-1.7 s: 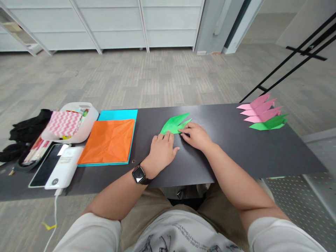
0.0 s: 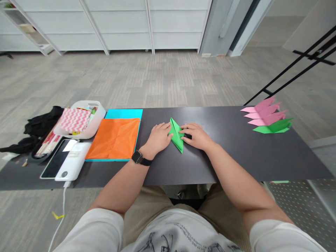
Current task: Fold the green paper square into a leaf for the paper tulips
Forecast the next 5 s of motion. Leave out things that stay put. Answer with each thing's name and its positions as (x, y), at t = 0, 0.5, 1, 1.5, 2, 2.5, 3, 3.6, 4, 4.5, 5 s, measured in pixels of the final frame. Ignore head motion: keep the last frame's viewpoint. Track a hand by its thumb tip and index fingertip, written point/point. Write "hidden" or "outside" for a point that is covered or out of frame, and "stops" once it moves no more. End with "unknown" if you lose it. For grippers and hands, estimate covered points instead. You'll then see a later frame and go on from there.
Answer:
left hand: (172, 134)/(173, 126) (176, 140)/(178, 131) (173, 132)/(177, 125) (173, 130)/(176, 122) (175, 137)/(175, 126) (179, 149)/(178, 135) (182, 158)/(178, 142) (176, 150)/(178, 140) (174, 135)/(177, 128) (173, 125)/(175, 122) (176, 137)/(176, 126)
right hand: (182, 138)/(178, 135) (182, 137)/(176, 133) (182, 138)/(176, 135) (181, 137)/(176, 134) (182, 136)/(176, 134) (182, 137)/(176, 134) (182, 137)/(176, 134) (181, 138)/(175, 134) (181, 139)/(176, 134) (181, 139)/(175, 134) (185, 135)/(180, 127)

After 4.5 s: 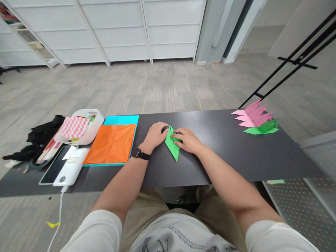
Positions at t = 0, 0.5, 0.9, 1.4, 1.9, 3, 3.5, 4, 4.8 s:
green folded paper: (173, 143) (174, 142) (175, 140) (180, 140) (180, 139) (175, 137) stops
left hand: (166, 129)/(168, 126) (169, 140)/(170, 130) (171, 140)/(171, 127) (174, 146)/(178, 135) (175, 144)/(176, 144) (174, 140)/(173, 142) (170, 139)/(174, 138) (170, 140)/(174, 142) (169, 141)/(175, 144)
right hand: (174, 142)/(169, 137) (178, 138)/(174, 130) (179, 135)/(176, 132) (181, 133)/(174, 132) (181, 132)/(176, 131) (179, 140)/(178, 141) (178, 139)/(178, 140) (178, 139)/(178, 139) (179, 139)/(180, 132)

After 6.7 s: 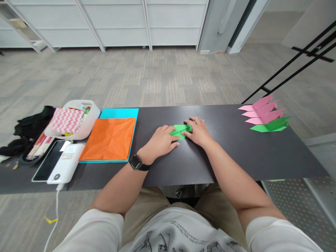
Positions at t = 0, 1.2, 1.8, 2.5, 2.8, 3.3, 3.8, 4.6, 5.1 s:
green folded paper: (180, 131) (179, 132) (182, 131) (179, 133) (180, 133) (174, 128) (175, 129) (177, 132) (177, 133)
left hand: (178, 144)/(179, 140) (173, 142)/(174, 143) (177, 138)/(181, 135) (184, 140)/(183, 129) (179, 141)/(183, 133) (173, 139)/(176, 131) (173, 135)/(173, 132) (176, 135)/(175, 137) (175, 135)/(175, 135)
right hand: (183, 132)/(184, 122) (186, 131)/(192, 119) (187, 130)/(192, 119) (185, 135)/(184, 126) (185, 132)/(181, 125) (182, 129)/(180, 124) (182, 133)/(180, 132) (182, 135)/(180, 136) (180, 134)/(180, 135)

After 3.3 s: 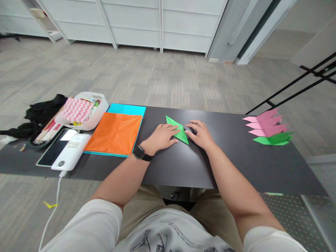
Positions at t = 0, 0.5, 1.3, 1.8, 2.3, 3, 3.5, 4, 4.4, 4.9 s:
left hand: (177, 141)/(181, 133) (177, 137)/(177, 133) (180, 137)/(179, 139) (179, 136)/(179, 137) (176, 137)/(180, 136) (175, 137)/(181, 140) (174, 138)/(181, 140) (178, 139)/(186, 138) (180, 142)/(183, 139) (176, 140)/(176, 140)
right hand: (186, 132)/(184, 127) (186, 135)/(183, 135) (185, 138)/(183, 138) (184, 137)/(184, 137) (184, 135)/(184, 135) (184, 135)/(183, 130) (187, 135)/(190, 125) (186, 131)/(187, 123) (185, 133)/(184, 127) (185, 132)/(184, 126)

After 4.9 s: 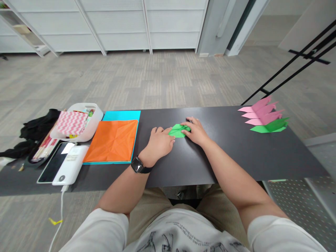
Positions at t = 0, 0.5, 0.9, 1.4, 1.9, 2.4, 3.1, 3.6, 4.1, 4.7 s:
left hand: (174, 140)/(174, 140) (180, 141)/(184, 132) (179, 143)/(183, 136) (179, 140)/(182, 136) (179, 139)/(182, 139) (179, 133)/(177, 121) (170, 129)/(173, 130) (176, 135)/(178, 134) (178, 139)/(178, 138) (179, 138)/(179, 140)
right hand: (183, 131)/(180, 125) (183, 131)/(181, 125) (185, 130)/(184, 122) (189, 127)/(187, 123) (188, 130)/(188, 128) (187, 129)/(188, 129) (192, 125)/(190, 117) (184, 135)/(182, 134) (186, 137)/(184, 138) (183, 137)/(184, 138)

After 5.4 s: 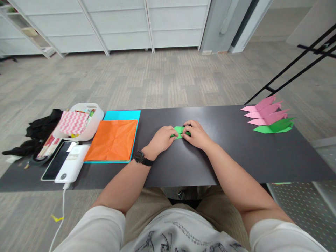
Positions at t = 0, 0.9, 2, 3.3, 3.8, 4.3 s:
green folded paper: (179, 132) (180, 131) (180, 128) (181, 128) (183, 128) (177, 124)
left hand: (175, 137)/(178, 139) (174, 137)/(179, 140) (177, 140)/(182, 137) (179, 141)/(183, 137) (179, 142)/(182, 137) (178, 139)/(179, 132)
right hand: (183, 135)/(183, 135) (182, 135)/(182, 121) (184, 131)/(182, 123) (183, 131)/(184, 122) (190, 128)/(192, 119) (186, 131)/(181, 129)

